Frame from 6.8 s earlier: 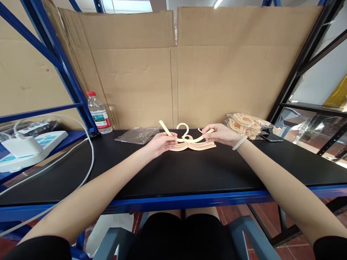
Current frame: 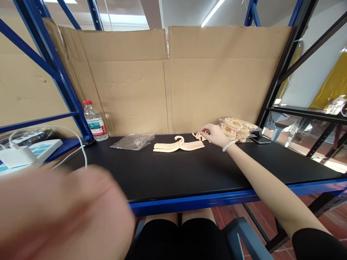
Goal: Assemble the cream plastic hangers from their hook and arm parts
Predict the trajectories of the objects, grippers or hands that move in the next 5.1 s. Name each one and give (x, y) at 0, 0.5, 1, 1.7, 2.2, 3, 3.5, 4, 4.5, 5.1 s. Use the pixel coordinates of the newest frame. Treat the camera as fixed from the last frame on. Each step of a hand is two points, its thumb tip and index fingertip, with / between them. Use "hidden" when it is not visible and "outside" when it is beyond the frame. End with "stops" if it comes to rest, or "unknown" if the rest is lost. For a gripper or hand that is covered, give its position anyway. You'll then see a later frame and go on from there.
cream plastic hanger body: (178, 143) (178, 143) (179, 143) (178, 140) (174, 139) (174, 142) (173, 141) (174, 141) (173, 141) (170, 139)
small cream plastic hook piece: hidden hidden hidden (214, 132) (213, 123) (204, 136) (204, 137) (203, 138) (203, 135) (202, 133)
right hand: (201, 133)/(201, 135) (212, 136)/(211, 139) (209, 141)/(213, 144) (213, 133)/(213, 133) (206, 130)/(205, 132) (197, 144)/(198, 144) (199, 145)/(199, 146) (198, 147)/(199, 146) (198, 147)/(201, 144) (196, 144)/(200, 142)

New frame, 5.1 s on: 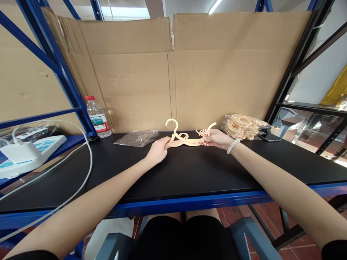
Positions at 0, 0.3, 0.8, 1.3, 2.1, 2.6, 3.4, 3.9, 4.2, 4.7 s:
cream plastic hanger body: (175, 135) (176, 134) (171, 131) (183, 142) (185, 151) (180, 149) stops
small cream plastic hook piece: (209, 129) (210, 129) (216, 133) (220, 151) stops
left hand: (167, 145)/(171, 146) (168, 145)/(171, 147) (165, 139)/(166, 137) (174, 150)/(174, 151) (178, 151)/(178, 145) (177, 145)/(179, 143) (170, 153)/(170, 154) (167, 144)/(169, 139) (165, 144)/(168, 138) (163, 143)/(167, 144)
right hand: (201, 141)/(206, 139) (200, 139)/(205, 138) (216, 129)/(216, 128) (212, 151)/(212, 151) (197, 146)/(190, 143) (195, 140)/(191, 134) (211, 139)/(211, 140) (219, 135)/(216, 135) (219, 137)/(214, 137) (216, 138)/(214, 139)

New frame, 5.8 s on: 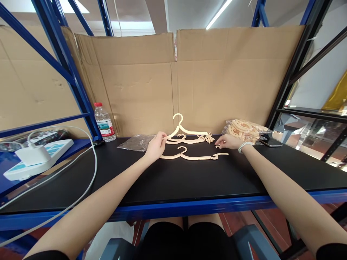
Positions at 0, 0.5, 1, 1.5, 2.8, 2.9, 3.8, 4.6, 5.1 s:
cream plastic hanger body: (179, 127) (179, 126) (180, 131) (181, 134) (182, 136) (182, 135) (181, 137) (182, 138) (179, 132)
small cream plastic hook piece: hidden (213, 139) (211, 133) (207, 127) (214, 135) (214, 134) (213, 132) (210, 134) (214, 127)
left hand: (164, 140)/(167, 138) (166, 140)/(169, 139) (166, 144)/(170, 143) stops
right hand: (219, 147)/(215, 147) (214, 142)/(214, 142) (212, 126)/(212, 129) (207, 136)/(208, 134) (207, 142)/(208, 143) (207, 142)/(209, 143) (208, 140)/(209, 140) (206, 141)/(210, 140) (204, 137)/(208, 136)

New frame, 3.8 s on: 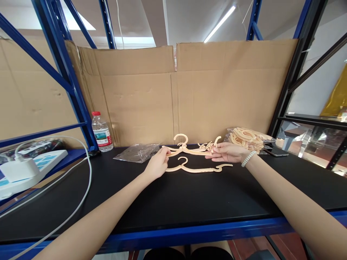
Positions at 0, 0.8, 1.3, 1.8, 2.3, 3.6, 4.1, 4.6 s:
cream plastic hanger body: (183, 148) (184, 149) (181, 142) (178, 143) (187, 162) (182, 165) (185, 160) (185, 161)
small cream plastic hook piece: (216, 142) (213, 144) (218, 137) (217, 140) (226, 167) (218, 168) (216, 161) (214, 161)
left hand: (165, 159)/(169, 157) (166, 159)/(171, 157) (166, 157)/(171, 156) (166, 155)/(170, 154) (165, 167)/(168, 168) (162, 173)/(166, 172) (166, 165)/(171, 166) (166, 166)/(170, 165)
right hand: (211, 150)/(212, 151) (210, 152)/(214, 150) (207, 147)/(211, 146) (216, 140)/(214, 139) (227, 163)/(224, 162) (209, 174)/(208, 167) (211, 166)/(211, 165) (210, 166)/(210, 164)

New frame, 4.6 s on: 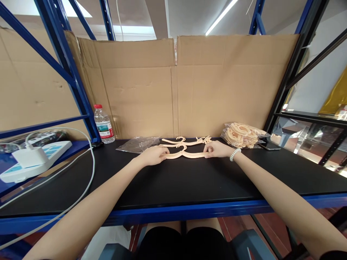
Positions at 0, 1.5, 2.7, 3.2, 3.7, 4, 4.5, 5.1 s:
cream plastic hanger body: (182, 143) (182, 143) (182, 143) (181, 143) (181, 140) (182, 141) (182, 137) (184, 136)
small cream plastic hook piece: hidden hidden hidden (211, 142) (216, 135) (218, 133) (214, 126) (221, 132)
left hand: (165, 156)/(168, 156) (154, 143)/(160, 143) (163, 145)/(167, 143) (160, 147)/(165, 145) (160, 145)/(164, 143) (159, 147)/(165, 146) stops
right hand: (206, 157)/(206, 155) (213, 140)/(212, 141) (216, 141)/(211, 139) (211, 144)/(208, 144) (217, 130)/(215, 130) (216, 127)/(215, 128) (212, 134)/(215, 133) (210, 139)/(215, 139)

